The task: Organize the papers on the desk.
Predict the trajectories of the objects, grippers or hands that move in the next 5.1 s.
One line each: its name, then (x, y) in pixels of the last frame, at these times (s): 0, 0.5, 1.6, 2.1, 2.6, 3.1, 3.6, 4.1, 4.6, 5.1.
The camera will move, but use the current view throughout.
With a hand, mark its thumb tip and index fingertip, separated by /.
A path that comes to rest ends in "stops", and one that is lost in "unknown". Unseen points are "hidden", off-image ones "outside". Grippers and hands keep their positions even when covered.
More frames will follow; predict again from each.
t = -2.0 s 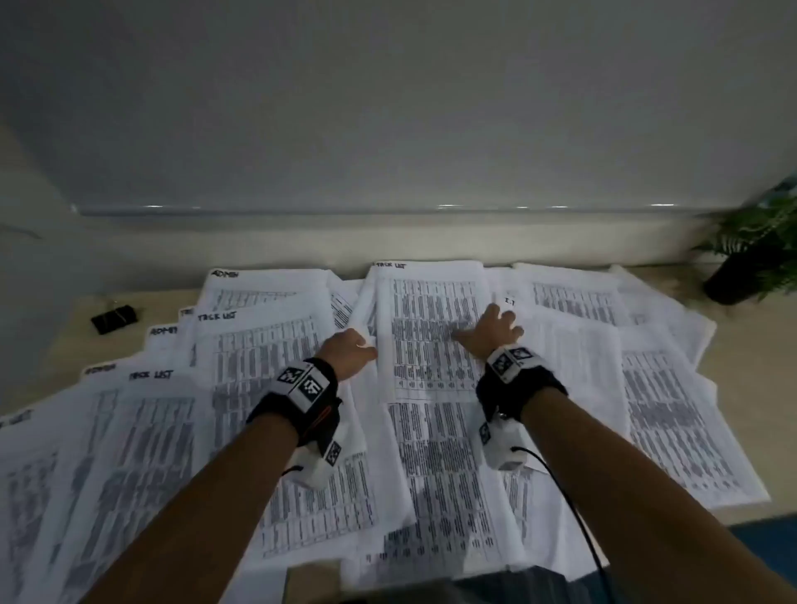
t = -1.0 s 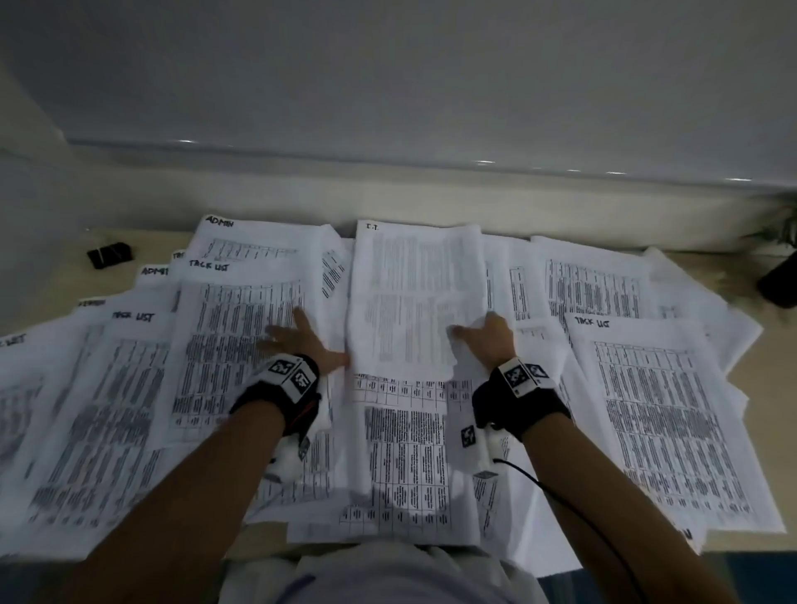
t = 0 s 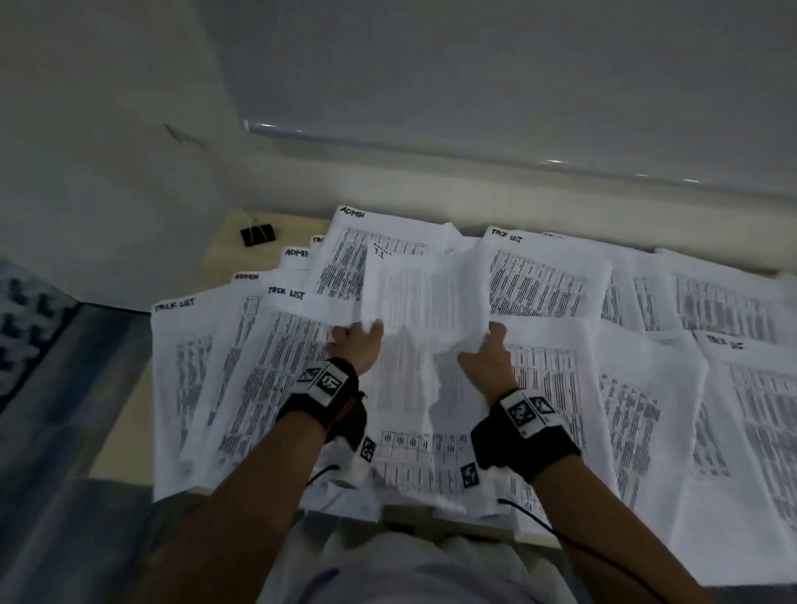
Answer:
paper stack with I.T. top sheet: (423, 355) (375, 197) (278, 347) (227, 97) (298, 270) (357, 298) (358, 377) (325, 361) (279, 170) (287, 264)
left hand: (374, 326)/(356, 330) (269, 330)/(257, 345) (228, 316)/(229, 318) (76, 44)/(81, 73) (256, 264)/(251, 242) (252, 325)/(242, 329) (288, 326)/(262, 326) (282, 337)/(272, 334) (201, 188)/(202, 158) (232, 230)/(234, 206)
right hand: (464, 354)/(479, 334) (452, 233)/(447, 222) (309, 335)/(351, 313) (314, 188)/(335, 151) (351, 308)/(378, 276) (410, 298)/(423, 293) (403, 379)/(420, 371) (361, 348)/(378, 332) (348, 210)/(371, 183) (346, 277)/(363, 239)

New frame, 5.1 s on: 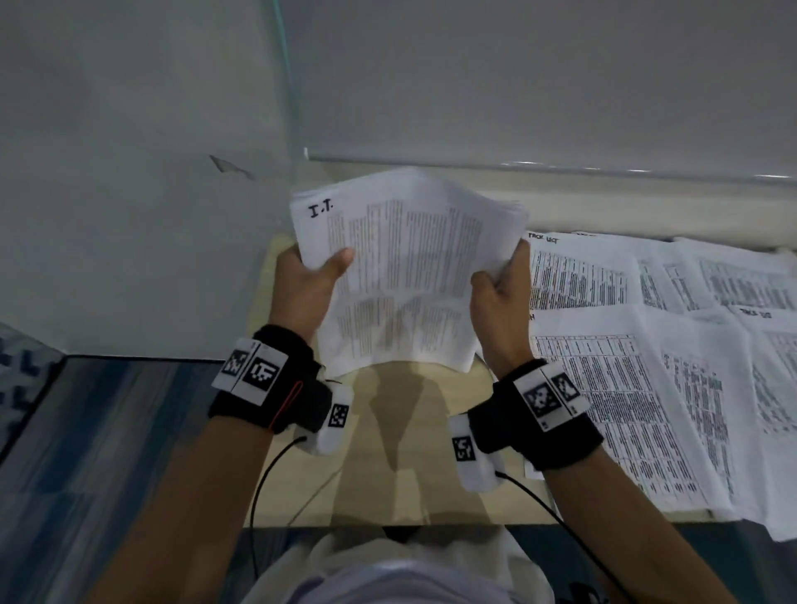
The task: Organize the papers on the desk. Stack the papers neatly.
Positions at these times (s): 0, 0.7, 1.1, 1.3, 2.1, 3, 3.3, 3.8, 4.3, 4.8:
paper stack with I.T. top sheet: (405, 274) (364, 340) (366, 376) (345, 374) stops
paper stack with ADMIN top sheet: (613, 408) (613, 408) (613, 408) (606, 388) (598, 308) (656, 289) (604, 317) (612, 299) outside (754, 201)
left hand: (355, 246)/(346, 223) (321, 305)/(306, 299) (340, 315)/(275, 299) (428, 277)/(420, 276) (490, 306)/(437, 331) (545, 266)/(526, 272) (520, 299)/(494, 312) (551, 278)/(474, 300) (699, 133)/(616, 132) (660, 166)/(620, 146)
right hand: (476, 279)/(489, 241) (428, 340)/(437, 316) (492, 333)/(505, 315) (603, 359)/(650, 340) (601, 311)/(604, 304) (689, 375)/(728, 369) (674, 293)/(693, 312) (619, 291)/(612, 287) (763, 182)/(765, 154) (763, 196)/(796, 153)

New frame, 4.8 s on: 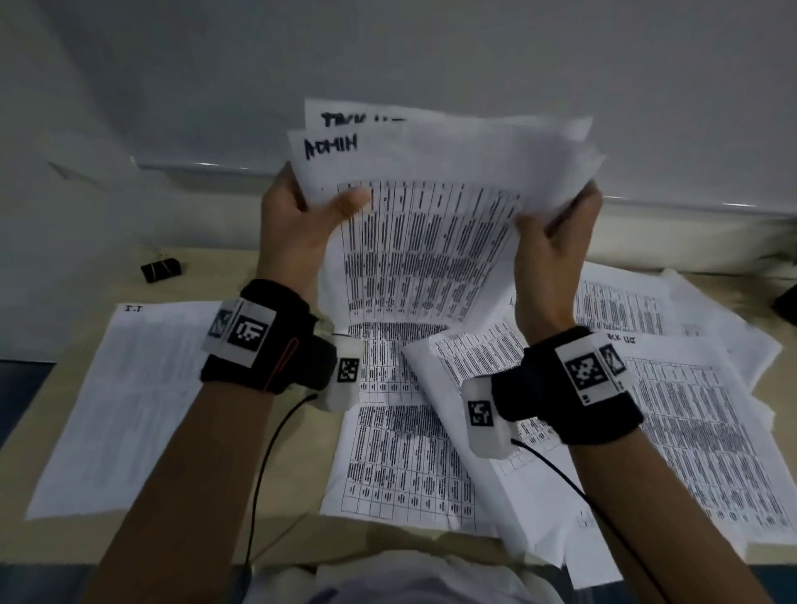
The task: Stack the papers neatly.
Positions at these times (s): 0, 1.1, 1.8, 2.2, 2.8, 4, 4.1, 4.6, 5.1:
paper stack with ADMIN top sheet: (430, 230) (161, 382) (149, 392) stops
paper stack with ADMIN top sheet: hidden (382, 328) (382, 328) (397, 324) (399, 221) (402, 231) (434, 171) (402, 290) (209, 261)
left hand: (377, 189)/(345, 166) (100, 336)/(96, 335) (275, 310)/(275, 325) (376, 331)/(355, 339) (345, 204)/(345, 212) (362, 253)/(360, 267) (355, 173)/(326, 203) (368, 273)/(358, 251) (141, 197)/(128, 188)
right hand: (520, 222)/(556, 177) (234, 410)/(237, 414) (503, 365)/(543, 347) (542, 365)/(557, 373) (520, 355)/(537, 326) (488, 263)/(499, 253) (523, 202)/(541, 188) (476, 301)/(491, 271) (313, 311)/(317, 309)

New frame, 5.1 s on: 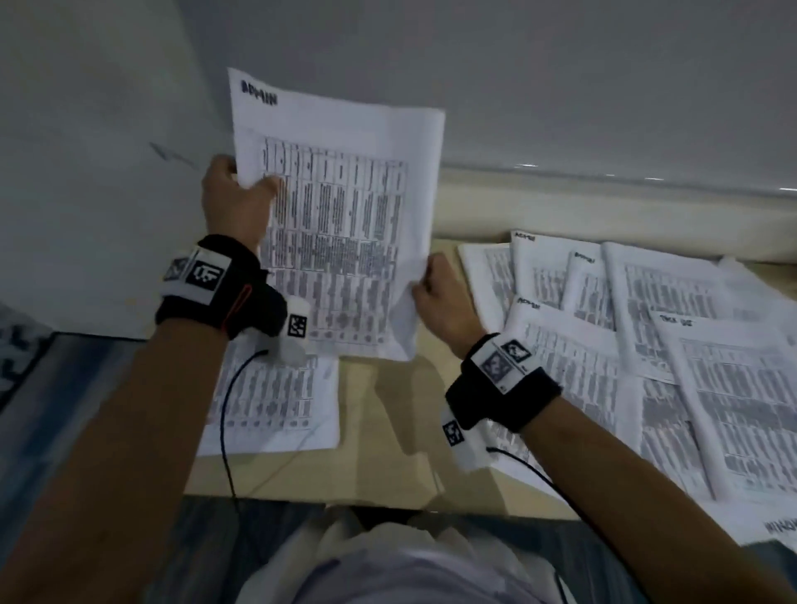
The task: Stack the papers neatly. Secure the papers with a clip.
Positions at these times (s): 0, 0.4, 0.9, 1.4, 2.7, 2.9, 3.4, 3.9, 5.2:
paper stack with ADMIN top sheet: (334, 230) (283, 354) (273, 364) (240, 364) stops
paper stack with ADMIN top sheet: (567, 380) (567, 380) (567, 380) (616, 398) (569, 307) (551, 309) (606, 330) (680, 295) (657, 290)
left hand: (276, 172)/(263, 164) (222, 298)/(205, 288) (297, 285)/(248, 272) (545, 350)/(504, 320) (475, 285)/(459, 283) (458, 284)/(445, 287) (506, 315)/(477, 326) (529, 306)/(492, 300) (462, 317)/(457, 330)
right hand: (415, 280)/(421, 278) (329, 370)/(336, 369) (431, 323)/(443, 309) (623, 360)/(675, 340) (732, 287)/(725, 301) outside (667, 320)/(658, 345) (693, 309)/(691, 315) (653, 319)/(665, 323)

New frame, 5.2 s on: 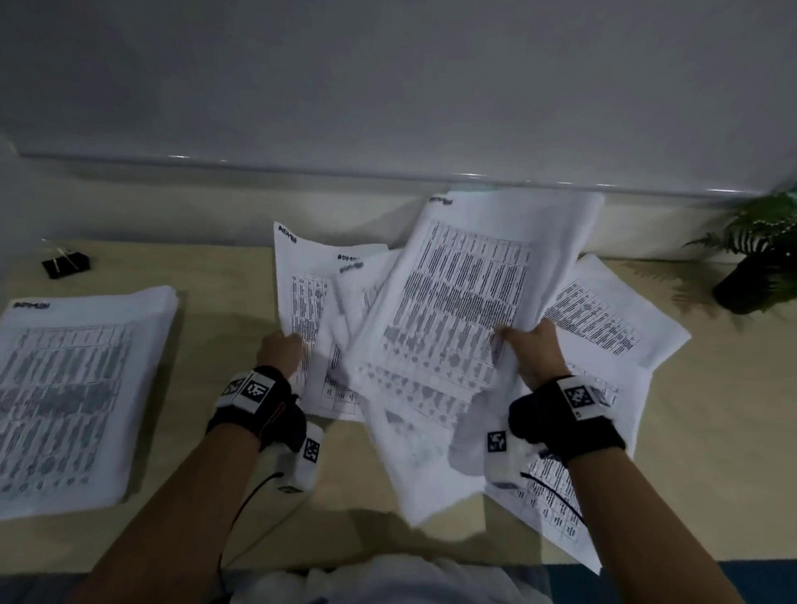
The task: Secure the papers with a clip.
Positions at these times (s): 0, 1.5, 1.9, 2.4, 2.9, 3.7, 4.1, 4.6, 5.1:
paper stack with ADMIN top sheet: (461, 305) (242, 247) (228, 260) (94, 321) (154, 382) (122, 385) stops
paper stack with ADMIN top sheet: hidden (555, 410) (555, 410) (555, 410) (555, 410) (555, 410) (543, 418) (433, 429) (452, 359)
left hand: (294, 338)/(297, 351) (189, 238)/(187, 220) (173, 255)/(162, 230) outside (72, 352)/(63, 351) (314, 322)/(313, 346) (362, 306)/(353, 309) (307, 130)/(308, 149) (362, 322)/(345, 332)
right hand: (497, 331)/(504, 335) (299, 259)/(307, 230) (292, 282)/(297, 256) (161, 321)/(169, 303) (182, 378)/(221, 361) (424, 348)/(444, 341) (478, 345)/(521, 334) (415, 351)/(433, 340) (534, 335)/(541, 348)

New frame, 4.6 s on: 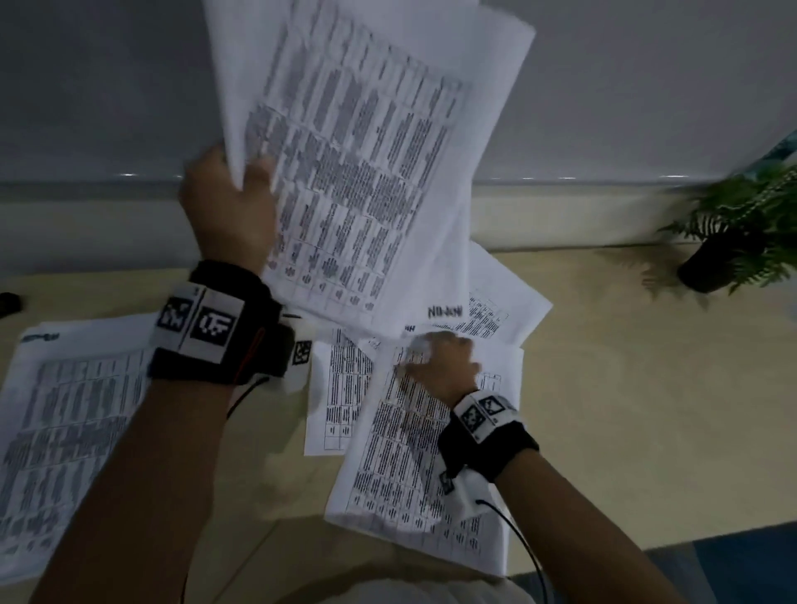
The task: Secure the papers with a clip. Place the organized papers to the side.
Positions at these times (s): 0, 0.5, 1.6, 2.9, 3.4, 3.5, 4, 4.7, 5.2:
paper stack with ADMIN top sheet: (423, 442) (436, 367) (399, 359) (306, 201) (274, 276) (209, 256) (111, 428) outside outside
left hand: (258, 150)/(261, 170) (340, 341)/(322, 352) (288, 343)/(261, 356) (189, 176)/(123, 154) (194, 281)/(184, 256) (106, 247)/(88, 218) (16, 380)/(1, 368) outside outside
right hand: (398, 366)/(415, 352) (517, 338)/(523, 348) (450, 309)/(466, 311) (413, 240)/(438, 171) (360, 273)/(361, 247) (316, 242)/(318, 242) (174, 411)/(201, 398) (11, 298)/(41, 213) (81, 335)/(84, 296)

